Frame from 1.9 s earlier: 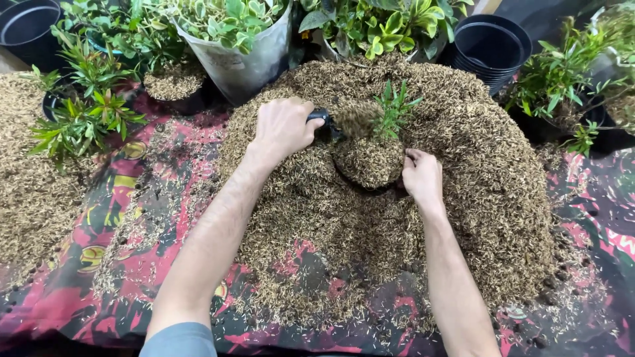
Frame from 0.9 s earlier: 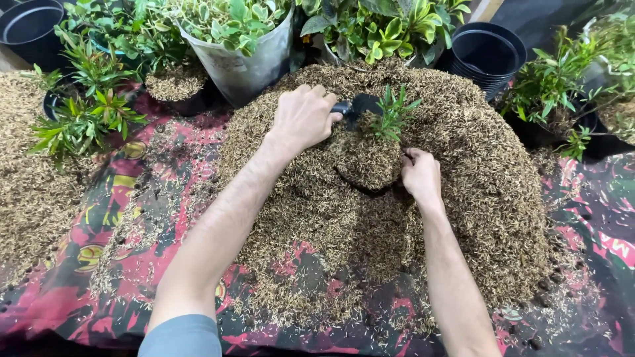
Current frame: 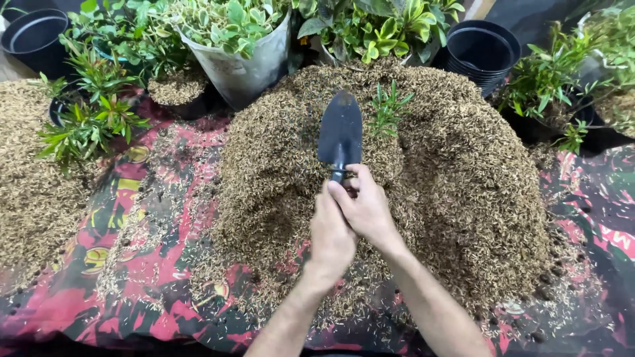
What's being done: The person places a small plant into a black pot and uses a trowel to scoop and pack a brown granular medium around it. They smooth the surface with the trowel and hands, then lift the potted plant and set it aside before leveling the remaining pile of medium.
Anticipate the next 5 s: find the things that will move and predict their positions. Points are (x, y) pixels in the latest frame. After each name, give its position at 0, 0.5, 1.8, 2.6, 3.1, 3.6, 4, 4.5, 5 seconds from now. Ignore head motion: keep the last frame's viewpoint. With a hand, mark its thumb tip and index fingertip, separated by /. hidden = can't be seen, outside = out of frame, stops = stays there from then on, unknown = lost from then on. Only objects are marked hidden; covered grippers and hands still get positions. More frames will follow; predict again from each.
dark hand trowel: (340, 139) (372, 147) (362, 166) (392, 163) (413, 175) (387, 173) (375, 166) stops
filled black pot with small seedling: (375, 155) (375, 155) (375, 151) (363, 155) (363, 155) (366, 148) (364, 147) stops
left hand: (348, 216)/(332, 180) (343, 146)/(338, 132) (358, 161)/(337, 134) (349, 177)/(348, 172) (355, 176)/(350, 182) (340, 163)/(338, 167) (362, 159)/(336, 166) (354, 160)/(334, 164) (349, 158)/(333, 162)
right hand: (328, 187)/(342, 170) (388, 181)/(391, 167) (375, 193)/(368, 173) (406, 203)/(397, 172) (427, 218)/(418, 189) (410, 199)/(396, 174) (395, 189)/(381, 168) (393, 189)/(379, 166) (397, 195)/(384, 170)

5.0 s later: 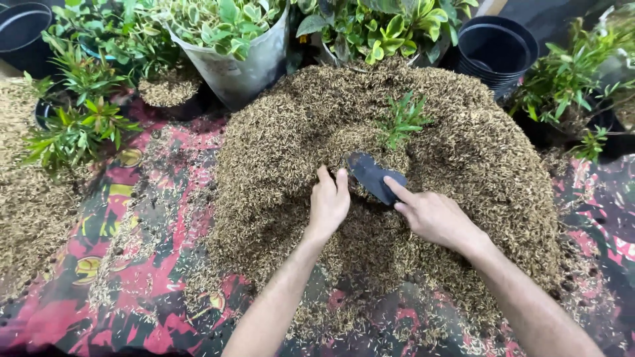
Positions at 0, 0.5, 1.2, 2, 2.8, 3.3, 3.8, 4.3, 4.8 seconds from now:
dark hand trowel: (378, 179) (416, 217) (387, 184) (383, 186) (381, 185) (401, 210) (395, 192) (384, 185) (381, 186)
left hand: (350, 172)/(333, 173) (332, 179)/(334, 150) (341, 172)/(339, 163) (362, 178)/(331, 168) (361, 176)/(334, 160) (349, 185)/(335, 162) (351, 175)/(335, 171) (364, 177)/(336, 163) (361, 176)/(337, 164)
right hand: (401, 210)/(387, 182) (443, 251)/(431, 212) (418, 210)/(403, 183) (411, 205)/(396, 184) (408, 205)/(390, 180) (428, 239)/(411, 210) (424, 215)/(407, 189) (406, 209)/(396, 183) (406, 207)/(392, 183)

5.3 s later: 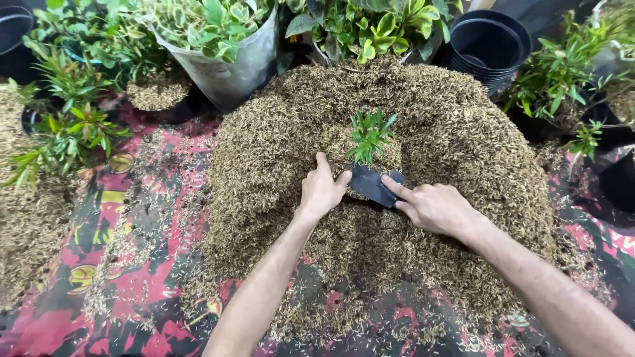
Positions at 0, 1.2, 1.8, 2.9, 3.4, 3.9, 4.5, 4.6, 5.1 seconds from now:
dark hand trowel: (375, 186) (383, 186) (379, 186) (388, 201) (397, 199) (384, 190) (380, 188) (381, 189) (383, 198)
left hand: (355, 179)/(330, 163) (349, 167)/(332, 163) (364, 180)/(329, 163) (356, 190)/(331, 173) (336, 166)/(332, 150) (362, 177)/(326, 162) (360, 176)/(326, 160) (360, 177)/(326, 160) (358, 187)/(328, 172)
right hand: (401, 206)/(385, 183) (408, 209)/(396, 183) (405, 208)/(389, 181) (414, 227)/(401, 198) (421, 225)/(410, 196) (410, 210)/(395, 184) (409, 210)/(391, 184) (409, 210)/(392, 184) (408, 226)/(394, 197)

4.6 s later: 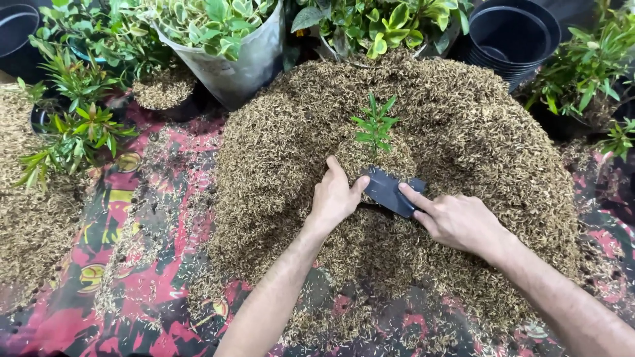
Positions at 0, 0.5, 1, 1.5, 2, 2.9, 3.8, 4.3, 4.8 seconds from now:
dark hand trowel: (392, 193) (394, 203) (405, 218) (387, 192) (383, 191) (382, 191) (400, 218) (387, 188) (384, 187)
left hand: (371, 181)/(334, 162) (368, 193)/(337, 175) (342, 180)/(341, 154) (366, 177)/(338, 174) (364, 177)/(332, 163) (363, 178)/(332, 161) (342, 176)/(339, 153) (368, 175)/(340, 173) (368, 177)/(336, 166)
right hand: (422, 216)/(404, 188) (421, 233)/(406, 202) (432, 250)/(416, 216) (418, 214)/(394, 183) (418, 218)/(392, 183) (415, 217)/(389, 182) (428, 249)/(409, 213) (417, 215)/(394, 184) (415, 212)/(390, 180)

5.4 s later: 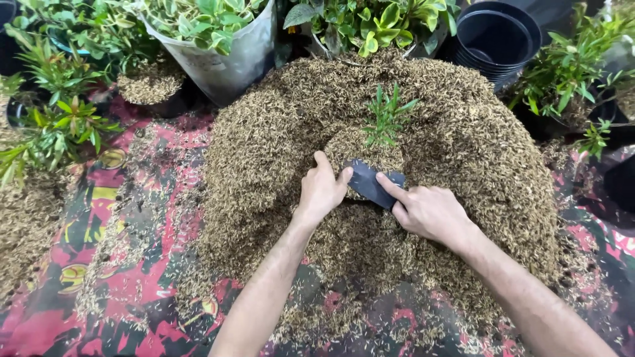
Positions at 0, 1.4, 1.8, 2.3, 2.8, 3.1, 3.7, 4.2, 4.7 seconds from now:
dark hand trowel: (373, 183) (384, 187) (381, 186) (380, 186) (402, 203) (401, 208) (392, 204) (386, 189) (382, 184)
left hand: (358, 176)/(326, 162) (362, 179)/(322, 166) (360, 177)/(322, 162) (358, 177)/(320, 160) (325, 189)/(325, 205) (349, 192)/(330, 177) (331, 162)/(331, 147) (363, 182)/(326, 170) (361, 179)/(328, 166)
right hand: (404, 207)/(382, 179) (414, 212)/(392, 183) (411, 210)/(390, 181) (410, 210)/(389, 182) (427, 234)/(410, 198) (428, 240)/(410, 205) (422, 230)/(402, 198) (418, 209)/(395, 183) (415, 204)/(391, 179)

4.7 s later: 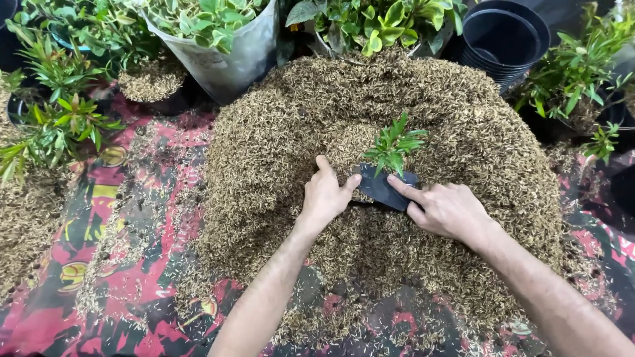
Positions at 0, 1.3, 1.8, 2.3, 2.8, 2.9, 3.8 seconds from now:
dark hand trowel: (385, 187) (405, 226) (396, 203) (390, 194) (387, 191) (388, 191) (401, 217)
left hand: (364, 182)/(330, 168) (351, 196)/(332, 173) (339, 172)/(329, 162) (363, 184)/(325, 163) (360, 180)/(324, 161) (360, 179)/(324, 161) (344, 187)/(330, 161)
right hand: (419, 209)/(394, 182) (435, 258)/(414, 223) (424, 226)/(405, 200) (417, 218)/(404, 198) (417, 213)/(402, 192) (418, 211)/(401, 191) (429, 248)/(409, 214)

